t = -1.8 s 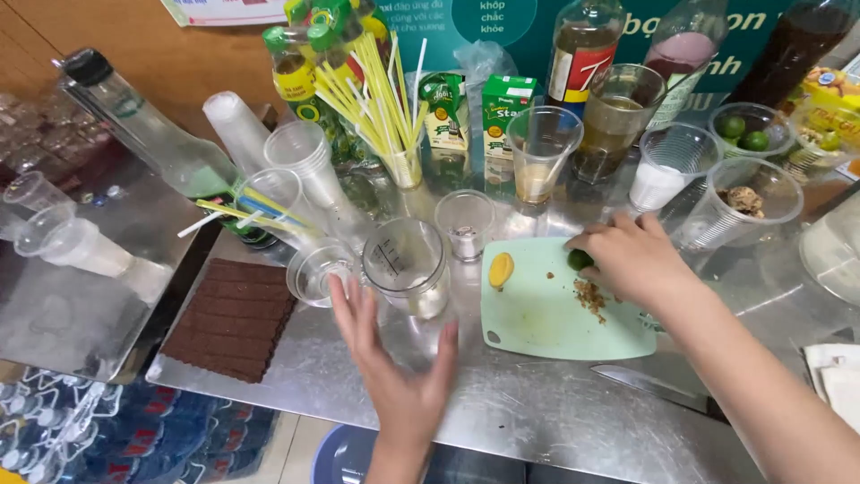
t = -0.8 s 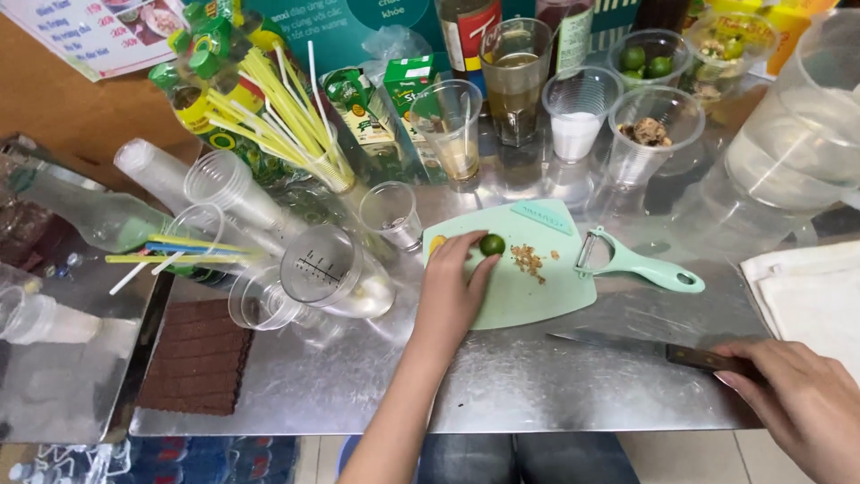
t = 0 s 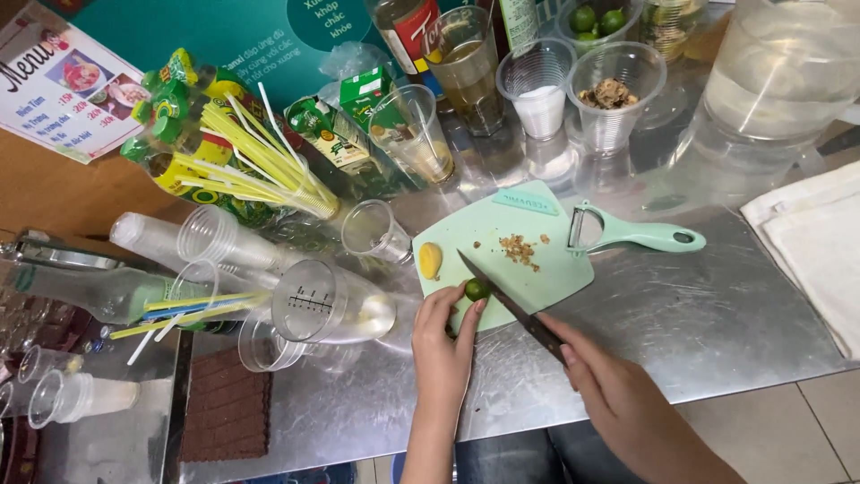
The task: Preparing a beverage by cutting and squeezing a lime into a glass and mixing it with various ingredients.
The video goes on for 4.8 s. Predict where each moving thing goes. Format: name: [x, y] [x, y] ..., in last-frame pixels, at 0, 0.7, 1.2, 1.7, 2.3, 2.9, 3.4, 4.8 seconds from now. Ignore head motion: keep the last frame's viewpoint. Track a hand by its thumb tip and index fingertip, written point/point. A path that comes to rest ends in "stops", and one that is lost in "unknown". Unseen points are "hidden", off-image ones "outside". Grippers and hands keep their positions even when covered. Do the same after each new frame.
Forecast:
knife with dark wooden handle: [515, 309] [507, 318] [498, 308] [499, 308] [491, 305] [501, 316] [499, 318] [507, 327]
right hand: [569, 357]/[542, 316] [578, 406]/[528, 338] [567, 379]/[517, 318] [575, 398]/[516, 324] [559, 382]/[507, 316] [565, 407]/[517, 329] [577, 403]/[521, 328] [593, 419]/[532, 340]

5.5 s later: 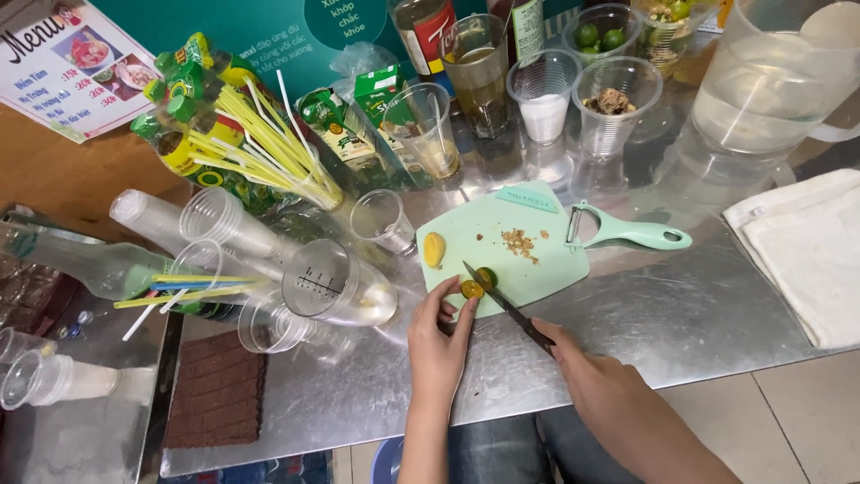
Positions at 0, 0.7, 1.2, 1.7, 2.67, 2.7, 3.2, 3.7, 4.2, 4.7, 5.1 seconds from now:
small green lime: [478, 284] [482, 284] [477, 295] [350, 283] [286, 263] [285, 263] [278, 261] [276, 266] [284, 267] [313, 270] [315, 273]
knife with dark wooden handle: [512, 311] [528, 290] [461, 295] stops
left hand: [473, 304]/[461, 282] [481, 302]/[470, 282] [470, 310]/[464, 282] [355, 306]/[330, 276] [277, 276]/[276, 256] [274, 275]/[276, 254] [255, 267]/[277, 249] [250, 265]/[278, 255] [253, 269]/[276, 255] [303, 284]/[299, 267] [310, 285]/[304, 276]
right hand: [558, 365]/[533, 326] [575, 335]/[563, 292] [494, 318]/[484, 278] [358, 312]/[353, 262] [296, 287]/[284, 251] [296, 286]/[283, 251] [289, 281]/[264, 252] [287, 284]/[254, 264] [301, 281]/[277, 258] [330, 275]/[335, 258] [328, 281]/[336, 263]

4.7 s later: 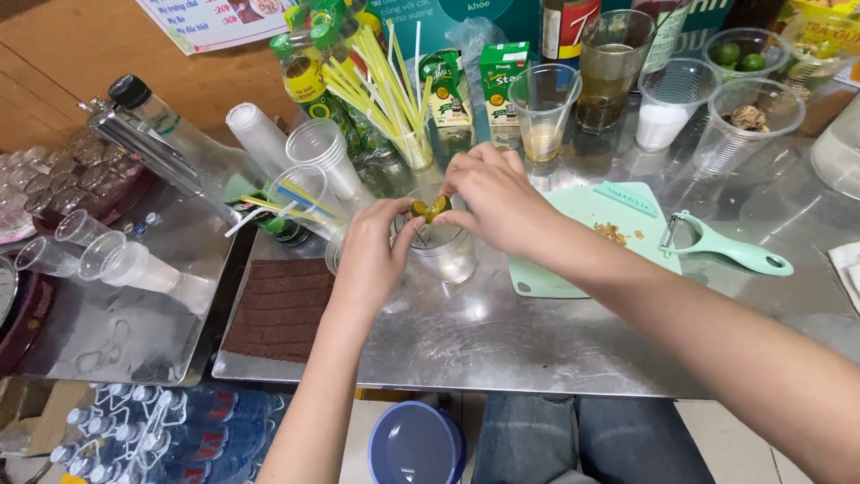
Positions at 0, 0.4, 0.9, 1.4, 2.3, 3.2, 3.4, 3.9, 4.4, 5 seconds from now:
small green lime: [430, 210] [429, 213] [427, 214] [424, 211] [407, 199] [413, 210] [414, 211] [418, 214] stops
left hand: [422, 219]/[416, 204] [424, 223]/[416, 214] [422, 224]/[414, 219] [417, 217]/[410, 209] [395, 200]/[392, 187] [398, 213]/[401, 208] [399, 216]/[402, 210] [412, 220]/[408, 215] [408, 216]/[407, 210] [404, 217]/[408, 202]
right hand: [445, 218]/[451, 203] [441, 224]/[450, 209] [437, 223]/[452, 213] [435, 220]/[445, 204] [425, 217]/[420, 201] [429, 215]/[443, 219] [432, 214]/[446, 216] [430, 206]/[444, 215] [427, 206]/[441, 214] [438, 222]/[452, 215]

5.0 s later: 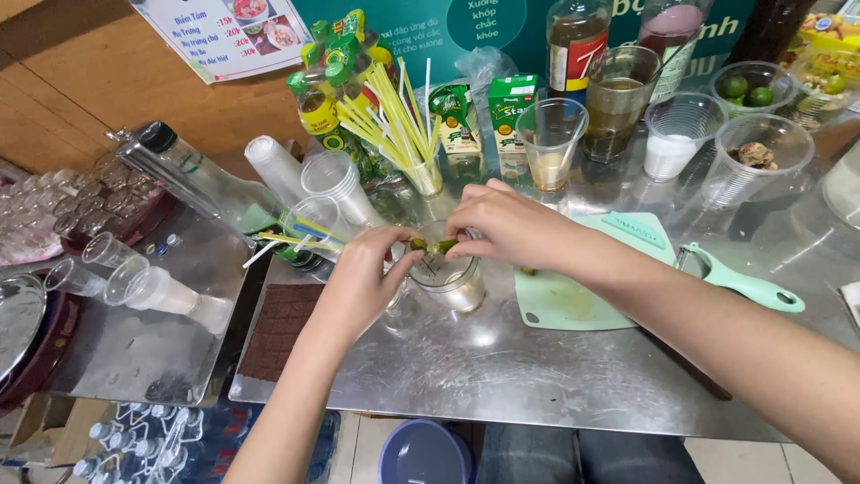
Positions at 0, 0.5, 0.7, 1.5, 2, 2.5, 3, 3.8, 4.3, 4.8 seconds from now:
left hand: [416, 254]/[419, 239] [420, 248]/[424, 230] [417, 245]/[425, 232] [423, 244]/[425, 241] [420, 242]/[424, 238] [423, 245]/[424, 233] [425, 240]/[425, 227] [420, 242]/[418, 232] [428, 240]/[425, 229] [424, 249]/[421, 239]
right hand: [449, 259]/[462, 252] [459, 251]/[457, 246] [461, 247]/[457, 242] [457, 240]/[460, 244] [455, 234]/[457, 239] [451, 235]/[449, 229] [450, 236]/[444, 229] [444, 232]/[434, 220] [452, 250]/[435, 225] [451, 240]/[439, 227]

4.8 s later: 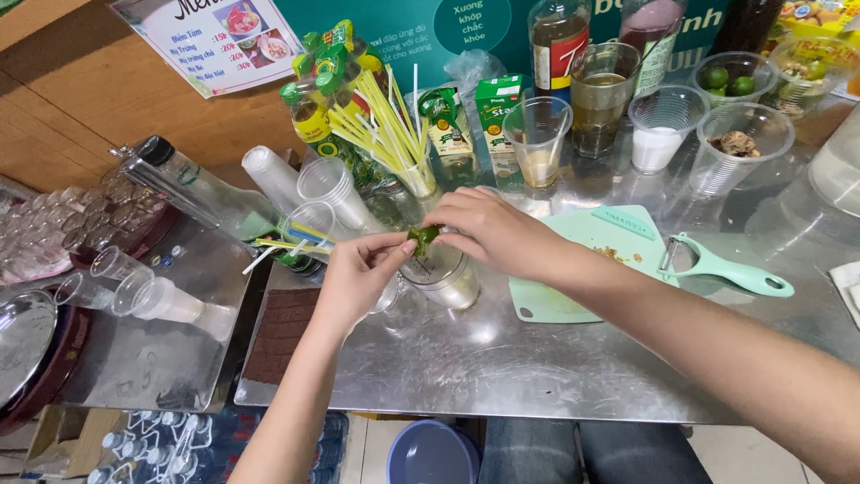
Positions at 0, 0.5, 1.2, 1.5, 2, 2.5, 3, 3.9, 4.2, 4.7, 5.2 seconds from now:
left hand: [413, 248]/[410, 239] [412, 251]/[411, 239] [411, 245]/[414, 234] [418, 243]/[418, 238] [423, 235]/[417, 222] [428, 253]/[424, 230] [421, 246]/[424, 243] stops
right hand: [438, 238]/[426, 227] [436, 237]/[433, 237] [432, 231]/[420, 235] [431, 232]/[420, 236] [439, 229]/[433, 232] [439, 236]/[436, 238] [441, 247]/[445, 250] [439, 242]/[447, 245] [441, 241]/[448, 247] [447, 251]/[448, 252] [442, 257]/[439, 246]

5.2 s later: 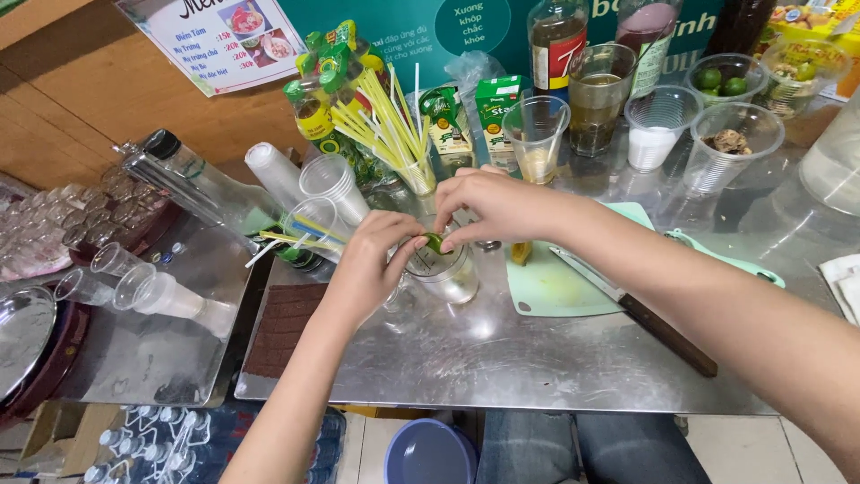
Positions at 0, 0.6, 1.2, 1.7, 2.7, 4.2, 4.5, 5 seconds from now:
left hand: [422, 240]/[426, 236] [422, 241]/[426, 238] [426, 248]/[421, 242] [425, 241]/[420, 245] [423, 226]/[415, 232] [427, 249]/[427, 227] [432, 247]/[433, 227] [438, 261]/[438, 245]
right hand: [444, 249]/[441, 239] [439, 243]/[443, 241] [443, 240]/[449, 240] [443, 235]/[448, 237] [440, 228]/[447, 229] [446, 239]/[444, 233] [474, 245]/[466, 229] [469, 288]/[450, 250]

